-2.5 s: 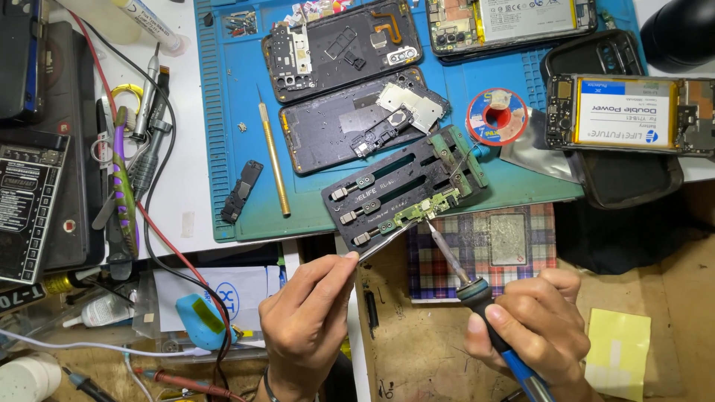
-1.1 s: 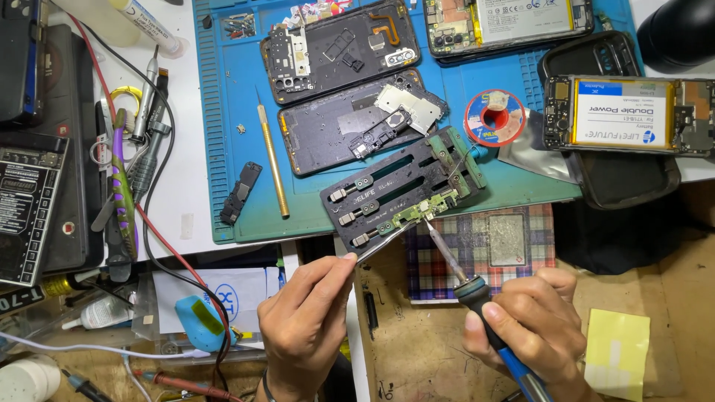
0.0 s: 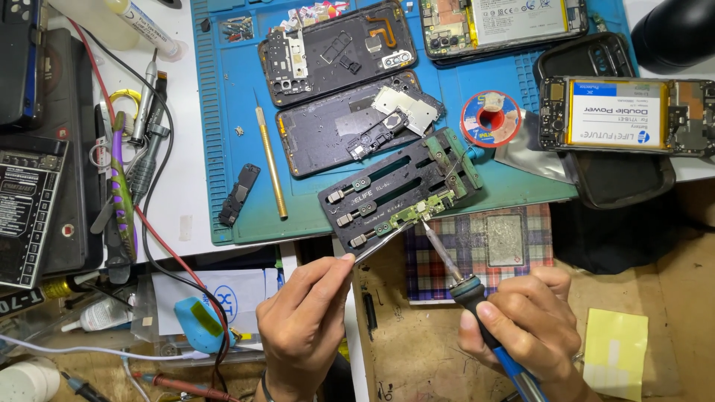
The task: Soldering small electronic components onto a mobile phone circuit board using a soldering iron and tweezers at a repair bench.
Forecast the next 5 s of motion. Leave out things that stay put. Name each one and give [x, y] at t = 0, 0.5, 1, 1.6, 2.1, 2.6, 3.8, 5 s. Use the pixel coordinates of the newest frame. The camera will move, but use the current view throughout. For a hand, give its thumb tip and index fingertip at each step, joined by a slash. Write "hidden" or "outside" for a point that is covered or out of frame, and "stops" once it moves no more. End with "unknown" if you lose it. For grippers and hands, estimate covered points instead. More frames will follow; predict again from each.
blue-handled soldering iron: [480, 315] [482, 317] [481, 315] [484, 318] [483, 315] [507, 324] [544, 296] [581, 267]
metal tweezers: [366, 254] [366, 253] [366, 254] [365, 254] [366, 254] [365, 253] [384, 246] [365, 250]
left hand: [348, 273]/[348, 260] [347, 273]/[347, 258] [347, 274]/[347, 258] [346, 275]/[347, 259] [346, 275]/[348, 259] [346, 276]/[347, 260] [347, 262]/[374, 249] [347, 271]/[348, 253]
right hand: [470, 311]/[481, 306] [470, 314]/[481, 308] [471, 312]/[481, 307] [472, 315]/[484, 309] [472, 313]/[484, 307] [498, 317]/[511, 318] [529, 284]/[546, 283] [581, 253]/[587, 261]

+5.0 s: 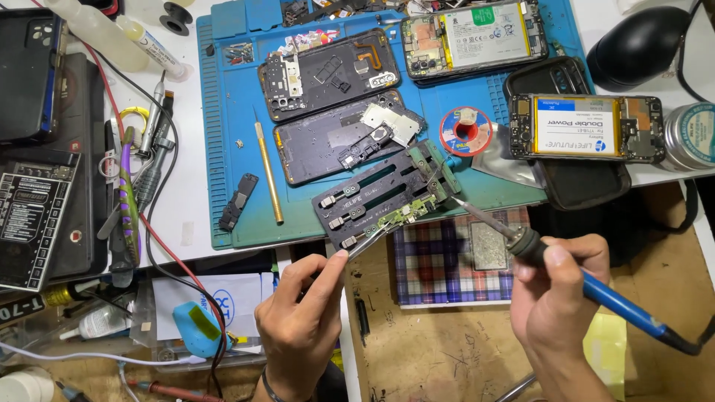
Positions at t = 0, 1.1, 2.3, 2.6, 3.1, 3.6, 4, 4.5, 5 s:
blue-handled soldering iron: [553, 262] [559, 254] outside outside outside outside outside outside outside
left hand: [339, 269]/[340, 252] [335, 271]/[336, 255] [326, 271]/[327, 255] stops
right hand: [552, 249]/[559, 257] [557, 241]/[560, 235] outside outside outside outside outside outside outside

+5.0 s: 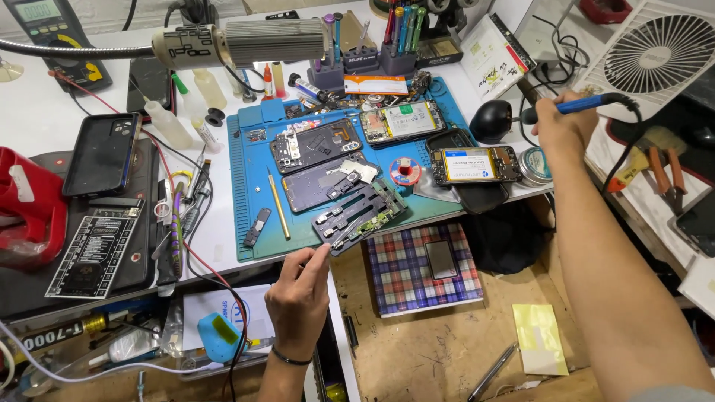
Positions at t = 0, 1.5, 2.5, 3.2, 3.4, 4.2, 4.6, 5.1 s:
blue-handled soldering iron: [552, 109] [518, 207] [474, 219] [470, 217] [469, 217] [472, 217] [489, 214] [484, 208]
right hand: [549, 106]/[546, 110] [522, 190]/[511, 191] [464, 211]/[467, 217] [461, 209]/[464, 216] [460, 208]/[464, 216] [462, 208]/[466, 216] [479, 202]/[488, 215] [478, 201]/[480, 204]

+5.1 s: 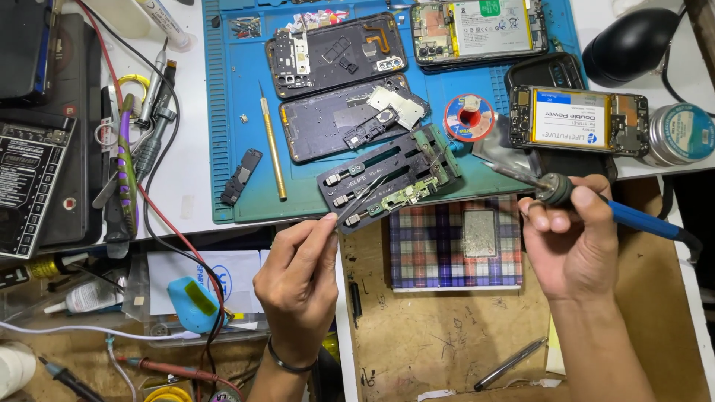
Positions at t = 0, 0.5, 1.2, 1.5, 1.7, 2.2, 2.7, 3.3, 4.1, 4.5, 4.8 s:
blue-handled soldering iron: [583, 200] [546, 199] [545, 198] [545, 197] [555, 197] [593, 214] [586, 224] [461, 314] [456, 292] stops
metal tweezers: [345, 210] [346, 209] [346, 208] [346, 209] [344, 208] [342, 208] [341, 208] [343, 212] [373, 218] stops
left hand: [333, 234]/[331, 217] [332, 233]/[331, 216] [332, 233]/[331, 216] [332, 233]/[331, 216] [331, 233]/[329, 215] [328, 231]/[326, 215] [325, 231]/[325, 215] [330, 232]/[329, 217] [351, 233]/[359, 220] stops
right hand: [576, 187]/[576, 192] [531, 188]/[537, 190] [529, 187]/[535, 190] [529, 186]/[536, 190] [538, 186]/[544, 189] [590, 192]/[590, 237] [575, 212]/[582, 218] [443, 295]/[460, 298] [439, 277]/[450, 275] stops

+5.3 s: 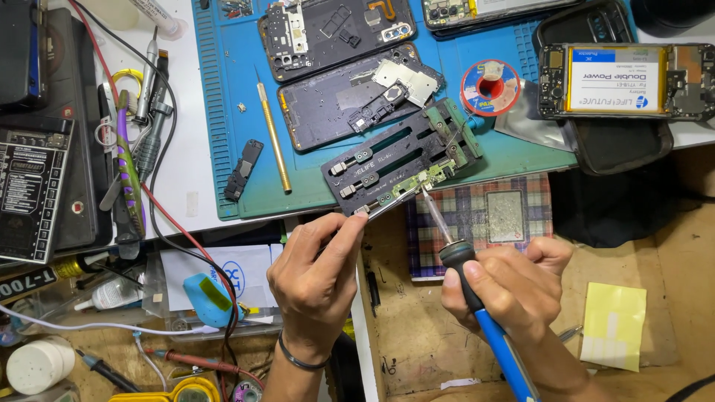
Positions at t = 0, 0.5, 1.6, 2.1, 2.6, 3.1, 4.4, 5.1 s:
blue-handled soldering iron: [470, 287] [471, 287] [471, 286] [472, 286] [475, 287] [472, 287] [473, 287] [574, 227]
right hand: [455, 267]/[466, 267] [455, 267]/[465, 267] [454, 266]/[465, 266] [456, 268]/[469, 267] [457, 268]/[469, 267] [458, 267]/[468, 267] [459, 267]/[470, 268] [558, 211]/[575, 210]

